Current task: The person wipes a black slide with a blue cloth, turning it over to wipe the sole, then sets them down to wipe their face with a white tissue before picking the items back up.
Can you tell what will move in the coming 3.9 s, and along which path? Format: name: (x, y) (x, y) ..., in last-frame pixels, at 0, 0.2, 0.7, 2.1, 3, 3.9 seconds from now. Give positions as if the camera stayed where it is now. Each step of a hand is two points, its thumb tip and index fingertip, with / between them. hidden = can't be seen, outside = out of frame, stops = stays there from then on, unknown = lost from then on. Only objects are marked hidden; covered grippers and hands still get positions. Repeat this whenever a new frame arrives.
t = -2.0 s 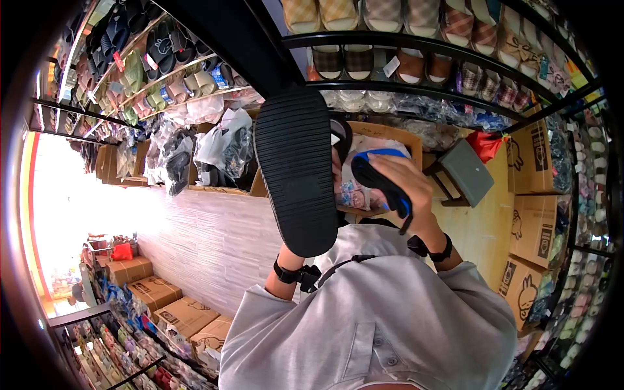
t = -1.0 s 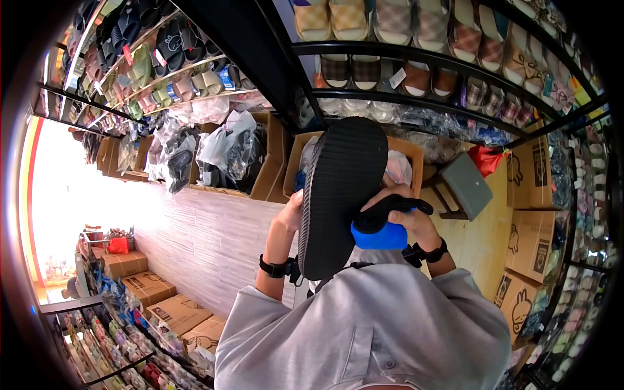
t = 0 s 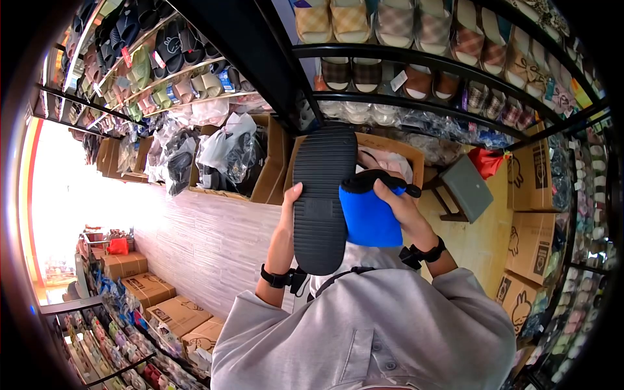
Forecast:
black slide sandal: (322, 200) (303, 190) (294, 181) (346, 177) (360, 155) (305, 178)
blue and black cloth: (372, 209) (374, 194) (357, 210) (373, 185) (408, 173) (307, 221)
left hand: (292, 186)/(316, 189) (268, 167)/(326, 157) (261, 160)/(317, 147) (319, 162)/(356, 162) (335, 195)/(333, 133) (262, 173)/(298, 161)
right hand: (373, 178)/(355, 167) (386, 169)/(367, 143) (344, 209)/(333, 198) (353, 217)/(344, 197) (377, 192)/(394, 164) (304, 253)/(285, 245)

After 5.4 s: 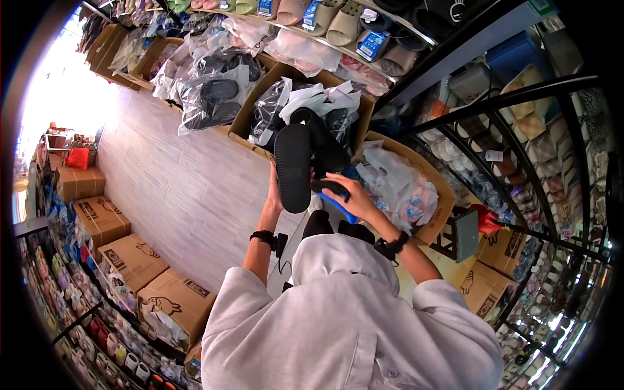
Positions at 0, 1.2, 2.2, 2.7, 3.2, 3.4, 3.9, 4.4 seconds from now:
black slide sandal: (293, 168) (293, 153) stops
blue and black cloth: (334, 198) (341, 154) stops
white tissue: hidden hidden hidden hidden hidden hidden (319, 203) (383, 216)
left hand: (274, 159)/(306, 160) (295, 194)/(298, 201) (307, 258)/(316, 252) (321, 246)/(325, 237) (319, 249)/(325, 241) (310, 251)/(318, 244) (300, 215)/(326, 192) (358, 210)/(370, 182)
right hand: (325, 189)/(325, 177) (334, 181)/(329, 152) (381, 249)/(385, 251) (400, 217)/(393, 226) (427, 215)/(416, 225) (412, 216)/(406, 228) (372, 218)/(371, 228) (403, 212)/(390, 208)

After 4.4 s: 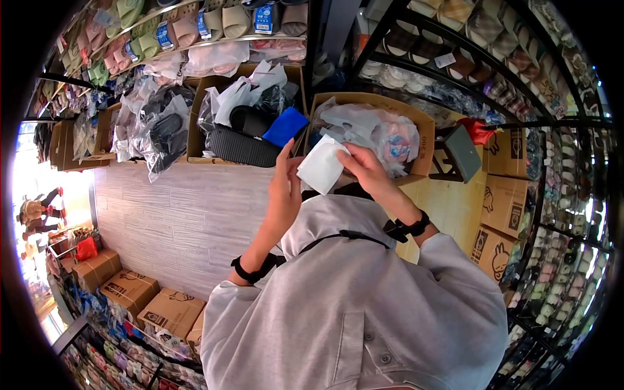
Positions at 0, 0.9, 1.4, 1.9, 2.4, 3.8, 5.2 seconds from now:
white tissue: (323, 164) (331, 197) (342, 200) (349, 280) (475, 361) (491, 308) (389, 285)
left hand: (297, 169)/(292, 137) (310, 176)/(324, 185) (312, 187)/(307, 196) (292, 295)/(291, 288) outside (270, 217)/(273, 219) (263, 218)/(266, 220)
right hand: (338, 150)/(328, 153) (340, 168)/(332, 174) (366, 147)/(346, 168) (421, 253)/(398, 245) (488, 307)/(441, 342) (475, 315)/(440, 343) (373, 304)/(347, 283)

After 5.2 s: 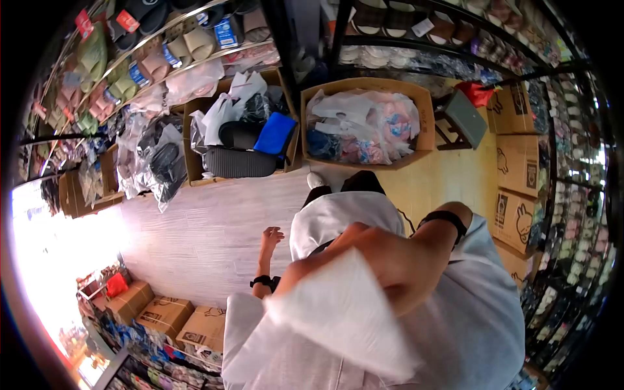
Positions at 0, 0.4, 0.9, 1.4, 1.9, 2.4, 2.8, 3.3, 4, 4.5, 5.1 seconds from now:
white tissue: (343, 312) (411, 345) (496, 371) (494, 372) (493, 374) (491, 375) (450, 289) (319, 211) (309, 186) (290, 213) (304, 204)
left hand: (275, 224)/(279, 225) (278, 224)/(282, 225) (278, 223)/(282, 223) (281, 225)/(284, 225) (284, 220)/(287, 221) (282, 222)/(286, 224) (282, 220)/(285, 222) (276, 239)/(290, 214) (256, 206)/(276, 197) (268, 216)/(270, 193) (278, 193)/(282, 177)
right hand: (325, 332)/(295, 313) (424, 387)/outside outside outside outside (453, 372)/outside (486, 287)/(443, 318) (312, 202)/(276, 192) (345, 171)/(317, 145) (302, 254)/(270, 192) (312, 232)/(287, 201)

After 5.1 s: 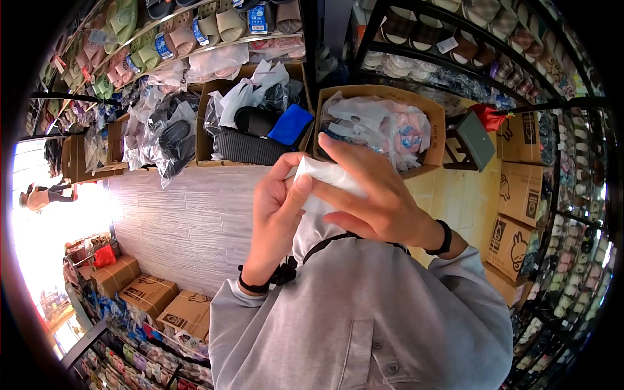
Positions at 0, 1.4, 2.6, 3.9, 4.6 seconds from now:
white tissue: (325, 185) (404, 301) (312, 185) hidden hidden
left hand: (300, 171)/(305, 157) (353, 280)/(371, 270) (316, 189)/(311, 183) (316, 233)/(322, 215) (309, 237)/(318, 220)
right hand: (327, 216)/(312, 176) (359, 212)/(351, 202) (343, 191)/(345, 187) (365, 170)/(365, 170) (394, 175)/(392, 177)

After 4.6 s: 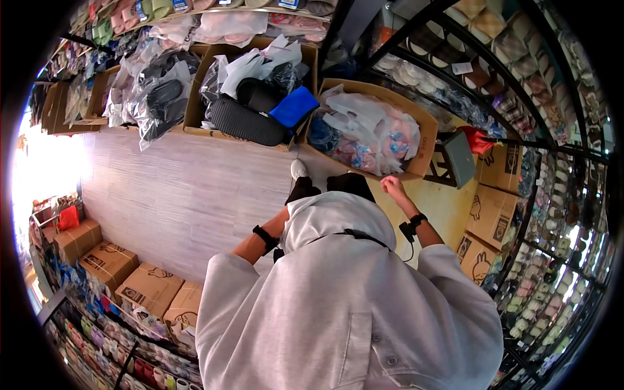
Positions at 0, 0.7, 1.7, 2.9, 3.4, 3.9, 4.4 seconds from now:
black slide sandal: (248, 121) (248, 121) (248, 121) (248, 121) (248, 122) (252, 114) (352, 93)
blue and black cloth: (293, 107) (292, 108) (326, 125) (335, 145) (390, 182) (406, 180) (433, 156)
left hand: (294, 226)/(305, 210) (258, 219)/(262, 222) (276, 154)/(277, 153) (272, 144)/(271, 148) (246, 122)/(255, 126) (247, 116)/(255, 112) (323, 120)/(354, 94)
right hand: (382, 177)/(380, 179) (302, 124)/(290, 108) (348, 112)/(341, 112) (340, 134)/(340, 128) (396, 172)/(394, 168) (406, 173)/(403, 169) (429, 149)/(425, 142)

